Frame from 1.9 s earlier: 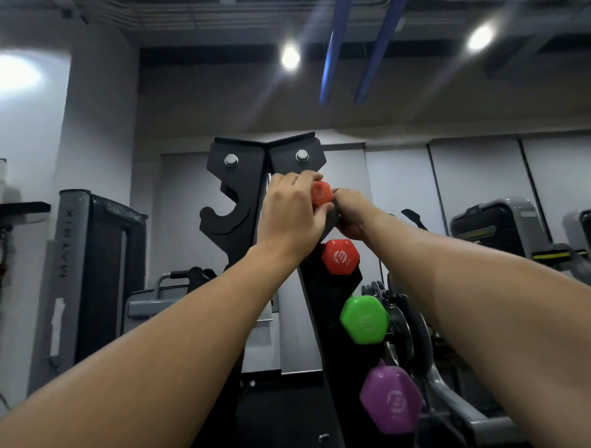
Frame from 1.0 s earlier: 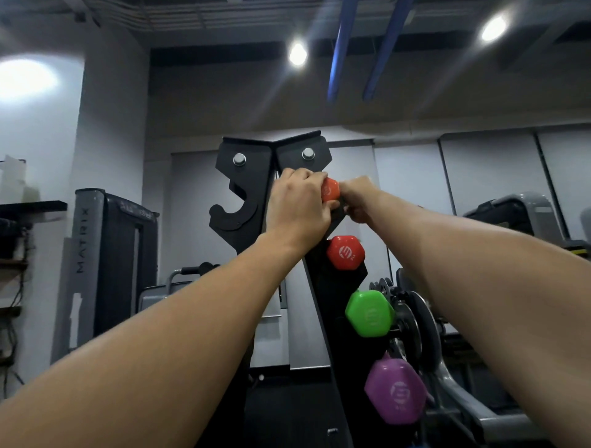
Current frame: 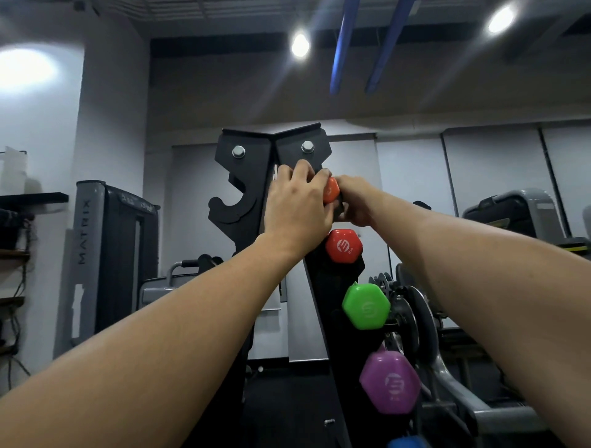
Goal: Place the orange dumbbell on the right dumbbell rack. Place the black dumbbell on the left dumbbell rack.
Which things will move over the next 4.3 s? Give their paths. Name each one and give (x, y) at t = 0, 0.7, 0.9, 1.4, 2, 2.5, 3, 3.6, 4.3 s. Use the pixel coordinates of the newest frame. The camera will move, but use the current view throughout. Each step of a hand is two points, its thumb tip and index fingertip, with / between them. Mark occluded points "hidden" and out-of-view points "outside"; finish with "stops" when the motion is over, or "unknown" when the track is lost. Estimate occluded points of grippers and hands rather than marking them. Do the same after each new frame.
left hand: (332, 200)/(321, 171) (320, 214)/(301, 177) (306, 237)/(291, 207) (304, 397)/(288, 351) outside outside outside unknown
right hand: (322, 187)/(321, 190) (341, 171)/(341, 192) (360, 180)/(358, 193) (349, 338)/(347, 335) outside outside unknown

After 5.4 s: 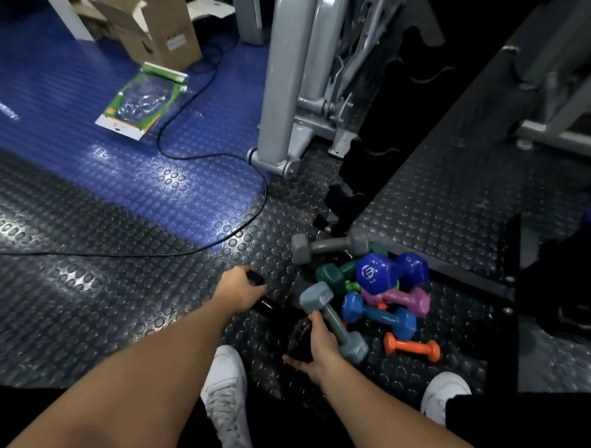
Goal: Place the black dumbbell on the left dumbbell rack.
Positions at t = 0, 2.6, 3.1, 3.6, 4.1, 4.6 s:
black dumbbell: (275, 312) (328, 204) (326, 208) (323, 210) (318, 208) (329, 210)
right hand: (308, 307)/(301, 324) (330, 221)/(323, 222) (342, 248)/(353, 237) (352, 233)/(358, 229) (350, 235)/(357, 235) (351, 254)/(363, 229)

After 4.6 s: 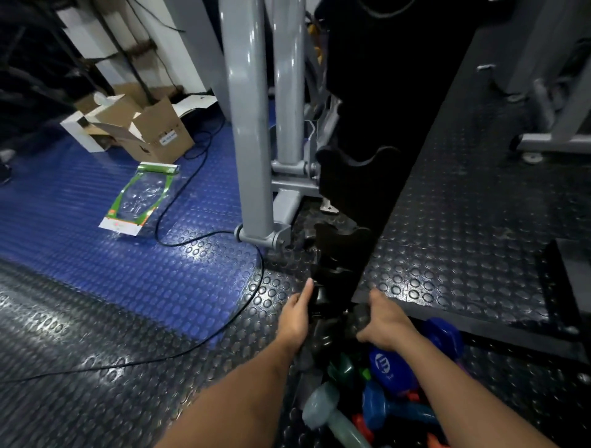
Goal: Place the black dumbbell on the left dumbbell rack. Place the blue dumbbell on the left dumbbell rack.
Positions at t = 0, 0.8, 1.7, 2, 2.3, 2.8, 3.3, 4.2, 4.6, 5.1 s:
black dumbbell: (320, 288) (318, 279) (324, 272) (325, 281) (326, 303) stops
dark blue dumbbell: (413, 357) (413, 357) (413, 357) (413, 357) (413, 357) (413, 357) (413, 357) (413, 341) (418, 342) (397, 330)
left hand: (313, 279)/(312, 293) (315, 279)/(321, 290) (325, 219)/(330, 240) (321, 236)/(330, 249) (314, 253)/(321, 273) (330, 303)/(327, 302) (406, 314)/(403, 311) (433, 357)/(396, 339) (425, 363)/(394, 345) (388, 355)/(349, 323)
right hand: (356, 339)/(366, 303) (330, 310)/(347, 300) (312, 295)/(313, 291) (316, 310)/(331, 306) (346, 320)/(349, 320) (372, 325)/(373, 327) (428, 324)/(431, 330) (424, 318)/(434, 333) (432, 320)/(445, 331) (425, 299)/(447, 304)

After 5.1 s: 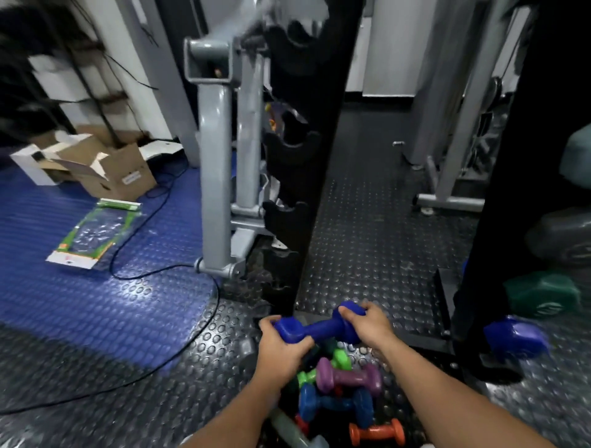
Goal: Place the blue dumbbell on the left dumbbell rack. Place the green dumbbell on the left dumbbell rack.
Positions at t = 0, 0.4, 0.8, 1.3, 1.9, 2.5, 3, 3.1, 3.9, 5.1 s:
dark blue dumbbell: (319, 329) (261, 316) (238, 305) (254, 270) (268, 275) (279, 286) stops
left hand: (311, 344)/(285, 324) (237, 318)/(219, 296) (226, 279)/(220, 262) (261, 228)/(252, 236) (270, 225)/(274, 228) (274, 240)/(276, 244) (266, 245)/(270, 252) (263, 253)/(267, 259) (288, 353)/(267, 362) (296, 376)/(270, 383)
right hand: (338, 305)/(354, 309) (283, 315)/(287, 313) (249, 323)/(252, 329) (251, 283)/(248, 291) (261, 277)/(256, 284) (283, 292)/(269, 298) (295, 291)/(290, 302) (302, 290)/(298, 299) (325, 327)/(330, 332) (322, 358)/(324, 332)

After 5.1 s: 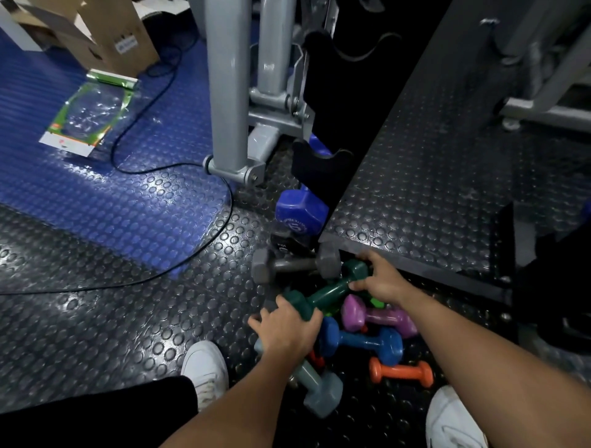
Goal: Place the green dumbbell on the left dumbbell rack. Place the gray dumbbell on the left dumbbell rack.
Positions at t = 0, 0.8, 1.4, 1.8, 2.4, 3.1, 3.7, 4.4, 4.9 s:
dark green dumbbell: (327, 294) (337, 269) (259, 161) (250, 118) (300, 102) (319, 142) (318, 144) (314, 155) (314, 155)
left hand: (318, 307)/(286, 307) (316, 282)/(291, 261) (216, 128)/(174, 117) (257, 61)/(236, 43) (286, 38)/(301, 43) (337, 31)/(355, 51) (328, 16)/(366, 57) (289, 88)/(297, 111) (254, 211)/(258, 209)
right hand: (350, 289)/(355, 260) (365, 273)/(372, 231) (296, 192)/(343, 166) (252, 166)/(261, 175) (295, 138)/(299, 138) (334, 140)/(325, 144) (341, 141)/(327, 151) (363, 147)/(356, 163) (345, 225)/(339, 231)

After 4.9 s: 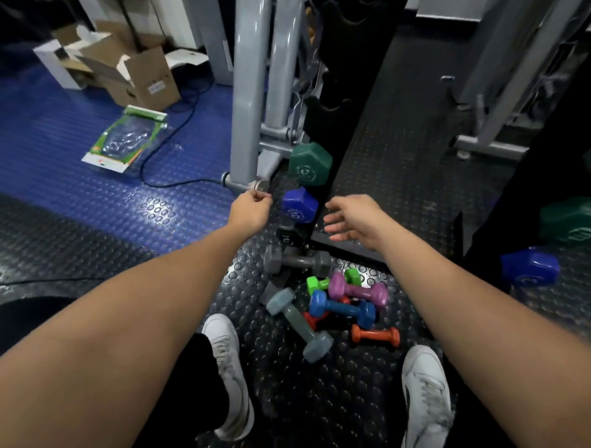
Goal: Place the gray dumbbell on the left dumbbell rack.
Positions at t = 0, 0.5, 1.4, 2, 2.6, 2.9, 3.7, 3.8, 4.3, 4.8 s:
dark gray dumbbell: (297, 261) (299, 261) (302, 269) (301, 264) (304, 236) (292, 182) (316, 89) (316, 93) (321, 108) (323, 113)
left hand: (269, 199)/(271, 200) (269, 245)/(269, 249) (288, 252)/(273, 249) (284, 258)/(272, 249) (279, 225)/(269, 214) (255, 155)/(251, 146) (334, 3)/(320, 38) outside/(321, 38) outside/(357, 29) outside/(327, 20)
right hand: (329, 205)/(325, 210) (322, 253)/(323, 258) (309, 255)/(317, 258) (309, 247)/(322, 242) (323, 221)/(330, 216) (311, 172)/(324, 167) (319, 80)/(316, 98) (323, 81)/(318, 97) (337, 81)/(331, 90) (341, 84)/(325, 121)

